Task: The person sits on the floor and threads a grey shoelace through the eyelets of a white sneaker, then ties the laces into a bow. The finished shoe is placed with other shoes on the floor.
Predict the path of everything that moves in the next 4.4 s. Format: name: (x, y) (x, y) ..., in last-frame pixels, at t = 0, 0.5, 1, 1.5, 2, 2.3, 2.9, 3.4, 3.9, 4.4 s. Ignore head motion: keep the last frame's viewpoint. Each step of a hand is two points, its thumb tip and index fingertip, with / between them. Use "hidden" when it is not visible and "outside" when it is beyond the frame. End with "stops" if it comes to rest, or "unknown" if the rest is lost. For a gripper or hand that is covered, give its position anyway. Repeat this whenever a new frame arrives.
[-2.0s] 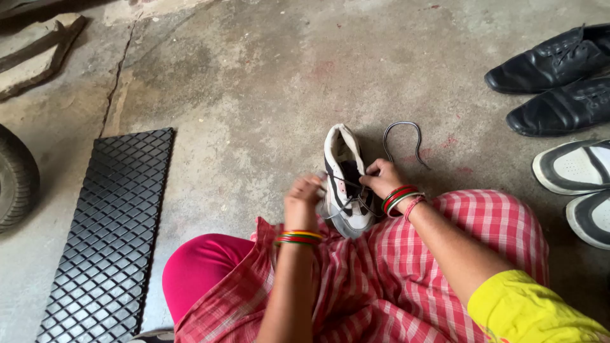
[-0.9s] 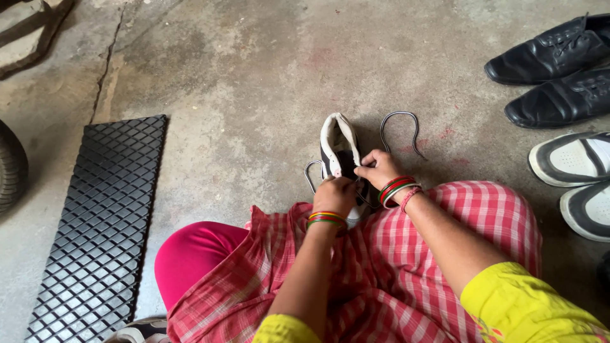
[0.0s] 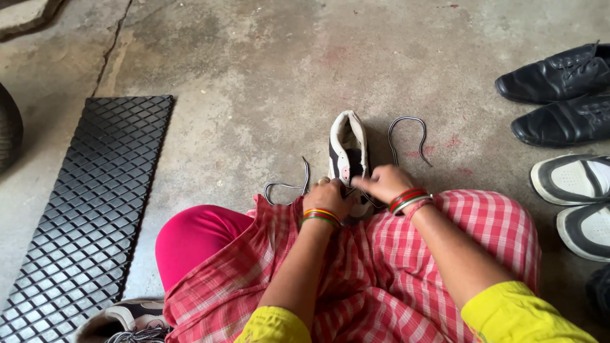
grey shoelace: (353, 190) (358, 184) (371, 173) (374, 172) (370, 176) (353, 170) (367, 170) (371, 178) (358, 187) (368, 183)
left hand: (351, 194)/(340, 188) (336, 182)/(327, 182) (325, 171)/(329, 161) (360, 207)/(355, 185) (373, 167)/(371, 162) (303, 171)/(298, 172) (382, 201)/(377, 202) (320, 168)/(317, 170) (358, 204)/(336, 202) (350, 171)/(350, 154)
right hand: (358, 184)/(378, 188) (373, 168)/(375, 180) (404, 145)/(392, 156) (417, 139)/(402, 145) (393, 158)/(392, 164) (421, 139)/(418, 151) (435, 130)/(429, 135) (438, 129)/(433, 134) (361, 184)/(352, 177) (397, 157)/(394, 153)

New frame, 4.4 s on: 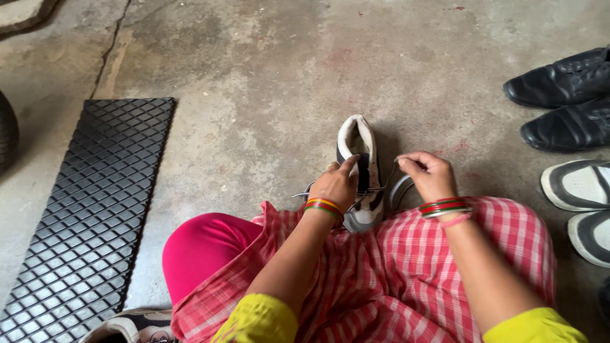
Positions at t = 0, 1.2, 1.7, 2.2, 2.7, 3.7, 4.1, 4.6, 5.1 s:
grey shoelace: (372, 189) (355, 193) (352, 192) (351, 194) (353, 197) (352, 200) (348, 197) (347, 196) (317, 175)
left hand: (355, 177)/(354, 158) (341, 174)/(332, 170) (341, 173)/(332, 171) (342, 173)/(334, 171) (339, 183)/(337, 173) (346, 188)/(343, 187) (340, 185)/(335, 182) (341, 173)/(336, 176) (187, 116)/(186, 119)
right hand: (401, 162)/(398, 159) (360, 184)/(360, 181) (359, 183)/(358, 180) (359, 180)/(357, 179) (359, 185)/(355, 182) (360, 185)/(356, 181) (356, 195)/(347, 167) (354, 193)/(348, 174) (354, 197)/(351, 176)

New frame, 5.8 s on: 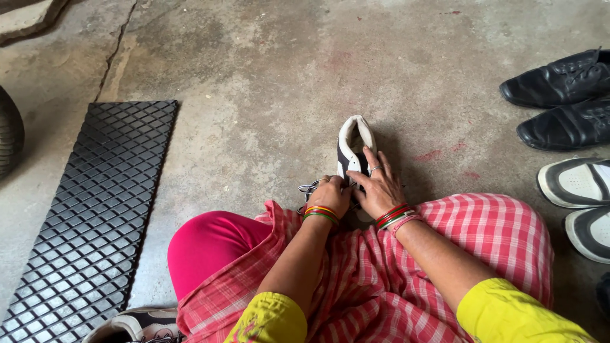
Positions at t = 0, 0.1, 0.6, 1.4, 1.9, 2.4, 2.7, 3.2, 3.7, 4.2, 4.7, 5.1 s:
grey shoelace: (315, 189) (315, 188) (329, 181) (351, 188) (324, 182) (320, 184) (321, 183) (346, 189) (327, 184) stops
left hand: (349, 188)/(343, 180) (350, 189)/(342, 180) (308, 163)/(314, 168) (338, 174)/(340, 166) (357, 181)/(354, 168) (361, 179)/(363, 172) (345, 200)/(353, 191) (334, 185)/(330, 181) (355, 173)/(358, 168) (368, 177)/(370, 169) (367, 183)/(368, 175) (368, 176)/(369, 175)
right hand: (358, 192)/(349, 173) (359, 193)/(348, 174) (358, 194)/(350, 175) (374, 166)/(382, 164) stops

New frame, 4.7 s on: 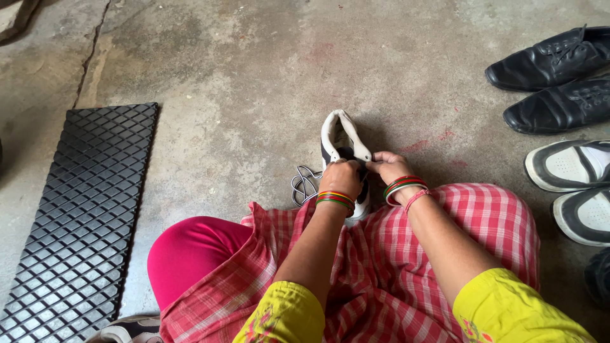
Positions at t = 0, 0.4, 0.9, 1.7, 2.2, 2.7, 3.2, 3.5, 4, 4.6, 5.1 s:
grey shoelace: (311, 183) (311, 181) (313, 180) (310, 181) (345, 182) (354, 179) (353, 176) (348, 180) (356, 175) (356, 176) (354, 181)
left hand: (356, 178)/(357, 169) (357, 171)/(358, 169) (360, 176)/(360, 167) (359, 172)/(358, 172) (354, 210)/(322, 166) (354, 217)/(323, 170) (353, 216)/(323, 169) (353, 218)/(318, 167) (355, 218)/(318, 170) (322, 197)/(318, 173) (316, 171)/(326, 146)
right hand: (368, 164)/(366, 160) (366, 162)/(367, 159) (373, 166)/(369, 163) (366, 169)/(366, 167) (367, 167)/(370, 166) (403, 138)/(403, 140) (414, 137)/(407, 134) (372, 154)/(381, 154) (401, 143)/(396, 146) (398, 152)/(390, 141) (373, 151)/(363, 138)

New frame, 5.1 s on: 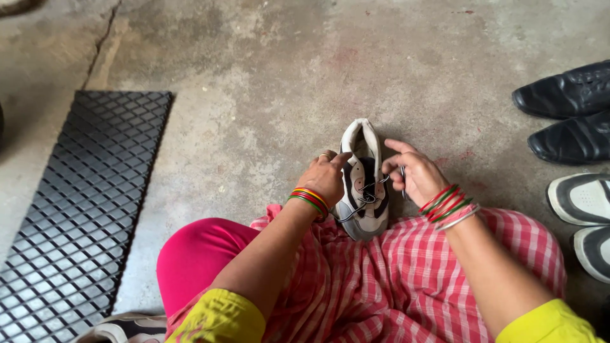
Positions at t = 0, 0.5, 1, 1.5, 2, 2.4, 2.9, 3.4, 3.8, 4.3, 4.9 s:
grey shoelace: (374, 189) (367, 189) (362, 190) (366, 191) (364, 196) (363, 197) (363, 196) (354, 195) (330, 168) (341, 179) (332, 171)
left hand: (337, 175)/(350, 150) (342, 177)/(355, 146) (358, 173)/(352, 157) (346, 168)/(341, 155) (346, 167)/(341, 151) (347, 163)/(342, 153) (348, 170)/(349, 168) (343, 169)/(342, 167) (242, 132)/(235, 123) (356, 174)/(346, 164) (280, 139)/(288, 141)
right hand: (397, 160)/(386, 146) (375, 156)/(371, 141) (369, 155)/(364, 146) (366, 163)/(367, 160) (363, 168)/(361, 166) (365, 170)/(362, 167) (364, 172)/(360, 169) (357, 180)/(350, 163) (356, 178)/(352, 162) (362, 177)/(354, 157) (361, 173)/(360, 153)

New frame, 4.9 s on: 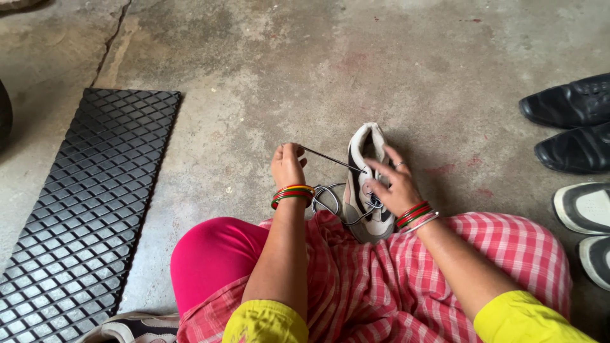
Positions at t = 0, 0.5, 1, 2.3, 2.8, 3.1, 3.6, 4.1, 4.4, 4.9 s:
grey shoelace: (341, 179) (353, 189) (365, 186) (328, 177) (336, 175) (356, 185) (351, 184) (344, 181) (347, 181) (351, 183)
left hand: (290, 146)/(298, 148) (360, 186)/(348, 173) (358, 176)/(352, 180) (284, 141)/(290, 153) (276, 122)/(287, 124) (351, 165)/(351, 162) (338, 193)/(342, 181) (349, 205)/(349, 193) (350, 192)/(342, 183) (347, 190)/(351, 184)
right hand: (370, 182)/(370, 162) (405, 173)/(402, 162) (402, 176)/(397, 171) (395, 183)/(397, 179) (386, 187)/(385, 181) (398, 172)/(389, 167) (391, 183)/(392, 184) (386, 179)/(385, 187) (372, 189)/(373, 189) (385, 180)/(384, 183)

